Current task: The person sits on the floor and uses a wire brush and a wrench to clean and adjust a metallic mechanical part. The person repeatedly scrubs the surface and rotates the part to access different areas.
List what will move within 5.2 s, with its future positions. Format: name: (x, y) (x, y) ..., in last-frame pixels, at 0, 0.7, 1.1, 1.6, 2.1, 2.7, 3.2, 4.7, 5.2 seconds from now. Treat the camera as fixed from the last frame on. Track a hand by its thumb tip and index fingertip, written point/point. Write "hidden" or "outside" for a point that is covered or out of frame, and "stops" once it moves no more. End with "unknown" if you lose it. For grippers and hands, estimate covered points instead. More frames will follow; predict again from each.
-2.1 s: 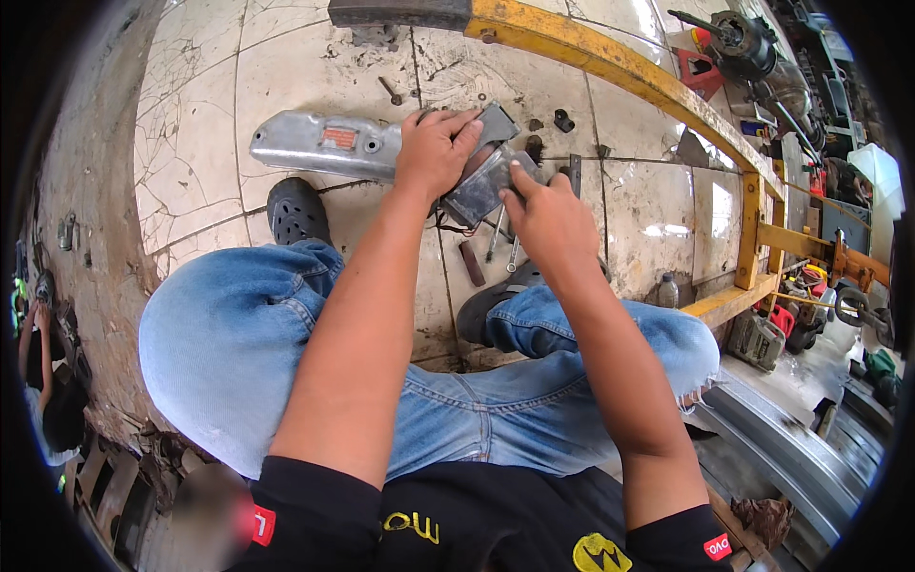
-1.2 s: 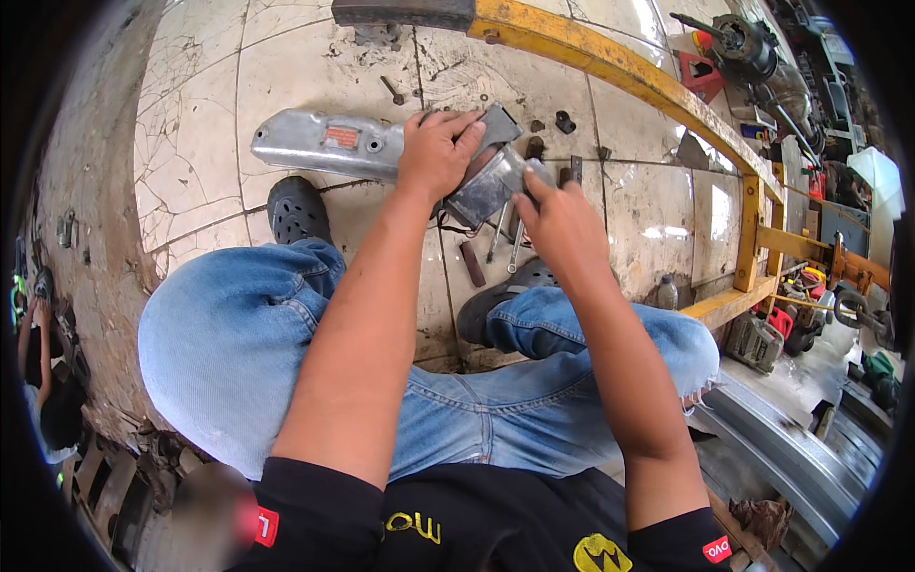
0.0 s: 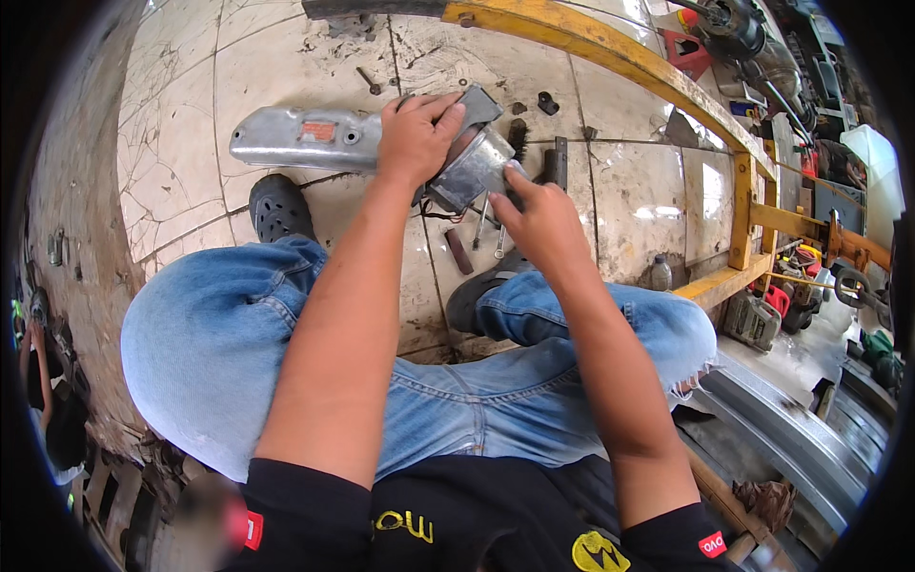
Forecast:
metal scraper with dark handle: (515, 184) (515, 183) (514, 185) (503, 194) (493, 184) (499, 191) (495, 189) (484, 183) (513, 187)
right hand: (494, 199)/(506, 171) (495, 200)/(507, 176) (497, 195)/(510, 176) (494, 213)/(508, 182) (485, 207)/(500, 172) (492, 209)/(509, 179) (484, 201)/(502, 169) (470, 196)/(488, 165) (496, 198)/(514, 171)

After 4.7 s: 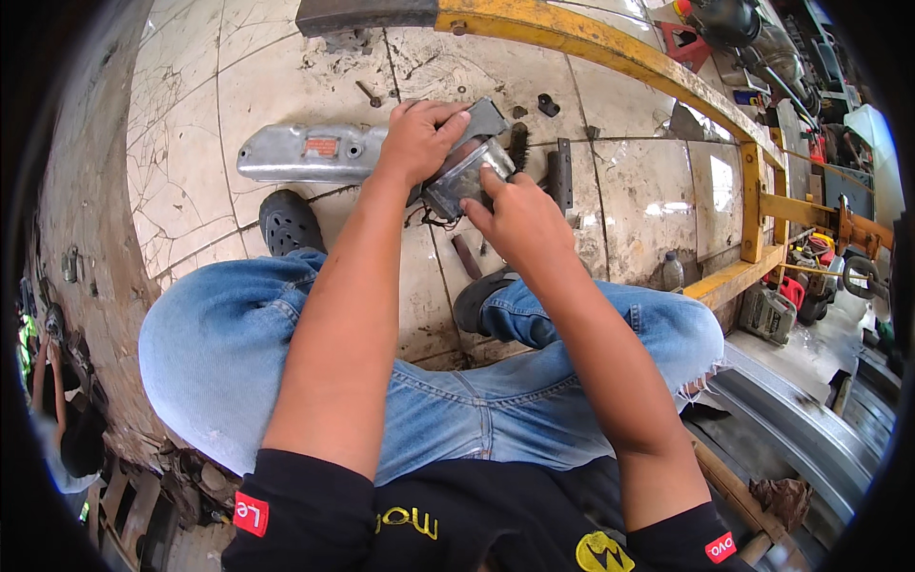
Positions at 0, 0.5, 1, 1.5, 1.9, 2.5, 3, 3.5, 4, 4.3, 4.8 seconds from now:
metal scraper with dark handle: (485, 193) (513, 196) (538, 222) (517, 196) (486, 212) (503, 204) (509, 203) (507, 266) (512, 267) (505, 262) (505, 270)
left hand: (467, 121)/(464, 112) (457, 125)/(456, 112) (435, 129)/(430, 111) (434, 129)/(420, 113) (437, 130)/(423, 118) (443, 124)/(429, 114) stops
right hand: (471, 207)/(488, 175) (497, 207)/(514, 179) (540, 188)/(536, 199) (498, 193)/(512, 191) (477, 211)/(494, 205) (480, 204)/(492, 199) (480, 210)/(503, 209) (482, 220)/(485, 225) (487, 220)/(487, 226) (482, 208)/(484, 215) (482, 214)/(484, 221)

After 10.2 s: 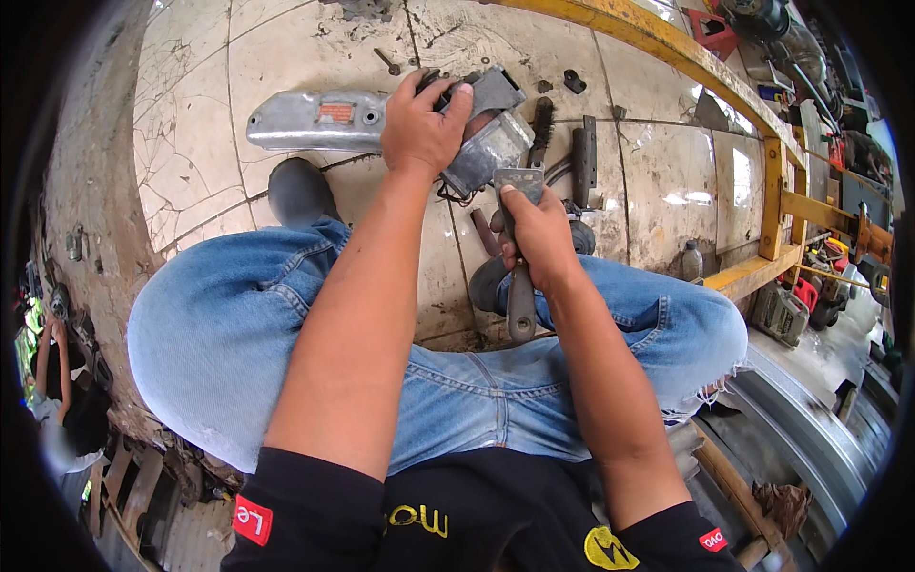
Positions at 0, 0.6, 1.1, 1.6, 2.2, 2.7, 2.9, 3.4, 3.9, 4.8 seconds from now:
metal scraper with dark handle: (519, 250) (540, 232) (542, 168) (542, 152) (548, 145) (546, 146) (542, 143) (549, 146) (548, 145) (529, 233)
left hand: (470, 92)/(450, 83) (467, 90)/(443, 69) (447, 98)/(424, 78) (467, 101)/(446, 77) (469, 97)/(455, 78) (468, 98)/(454, 78) (469, 96)/(454, 75) (470, 102)/(454, 81) (470, 101)/(454, 81) (479, 103)/(453, 79)
right hand: (507, 186)/(509, 195) (540, 167)/(534, 174) (524, 163)/(543, 158) (526, 154)/(544, 152) (528, 141)/(542, 152) (525, 147)/(550, 140) (521, 137)/(546, 137) (528, 149)/(550, 144) (525, 149)/(553, 137) (533, 154)/(529, 166)

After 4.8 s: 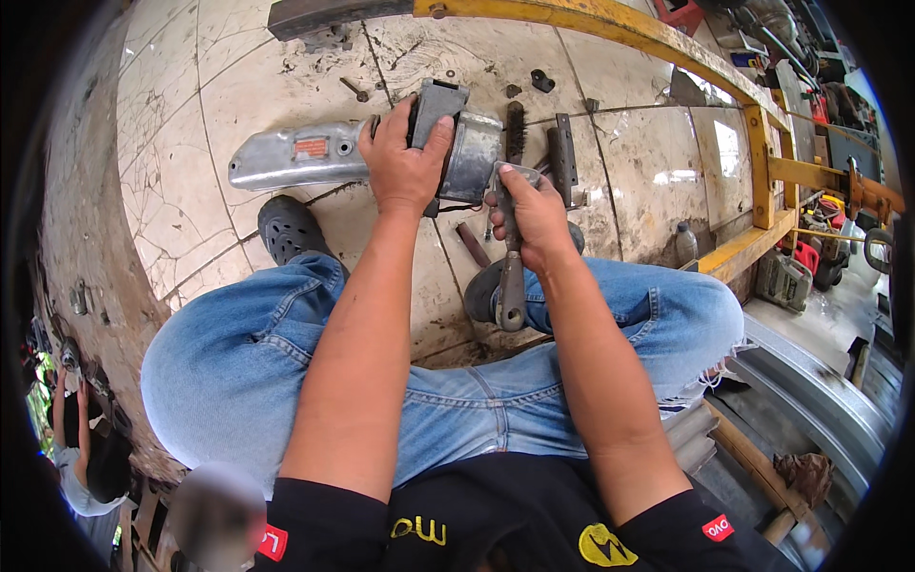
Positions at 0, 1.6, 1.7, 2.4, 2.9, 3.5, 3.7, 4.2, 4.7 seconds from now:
metal scraper with dark handle: (512, 243) (509, 244) (510, 245) (506, 236) (509, 232) (500, 242) (496, 243) stops

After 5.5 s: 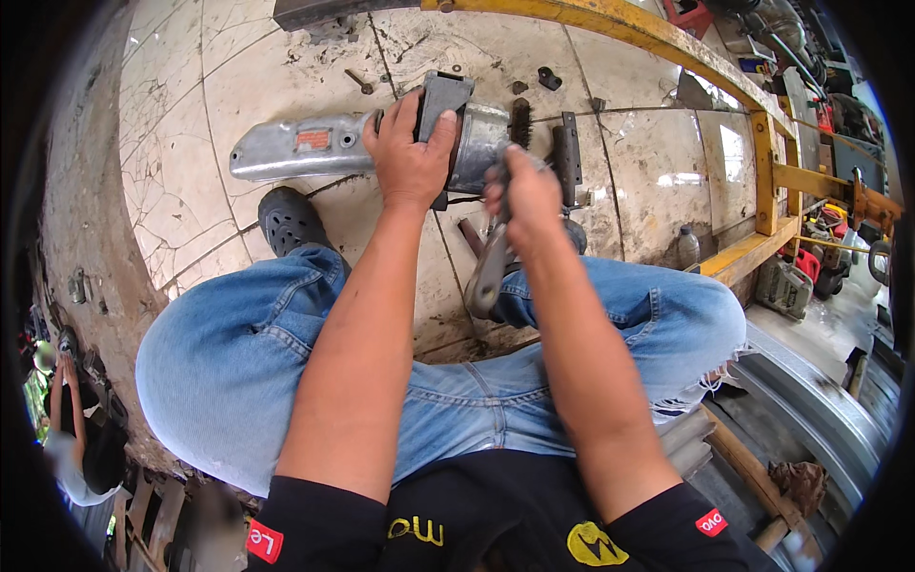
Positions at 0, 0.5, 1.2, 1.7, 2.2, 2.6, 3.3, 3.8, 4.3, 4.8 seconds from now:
metal scraper with dark handle: (500, 229) (570, 197) (548, 215) (559, 202) (531, 171) (521, 168) (511, 182) (527, 168) (520, 164) (535, 166)
right hand: (513, 147)/(500, 161) (581, 136)/(573, 140) (530, 171)/(547, 150) (523, 175)/(558, 139) (514, 182)/(517, 153) (509, 187)/(506, 164) (501, 200)/(500, 179) (515, 186)/(512, 164) (508, 179)/(505, 159) (519, 182)/(517, 159)

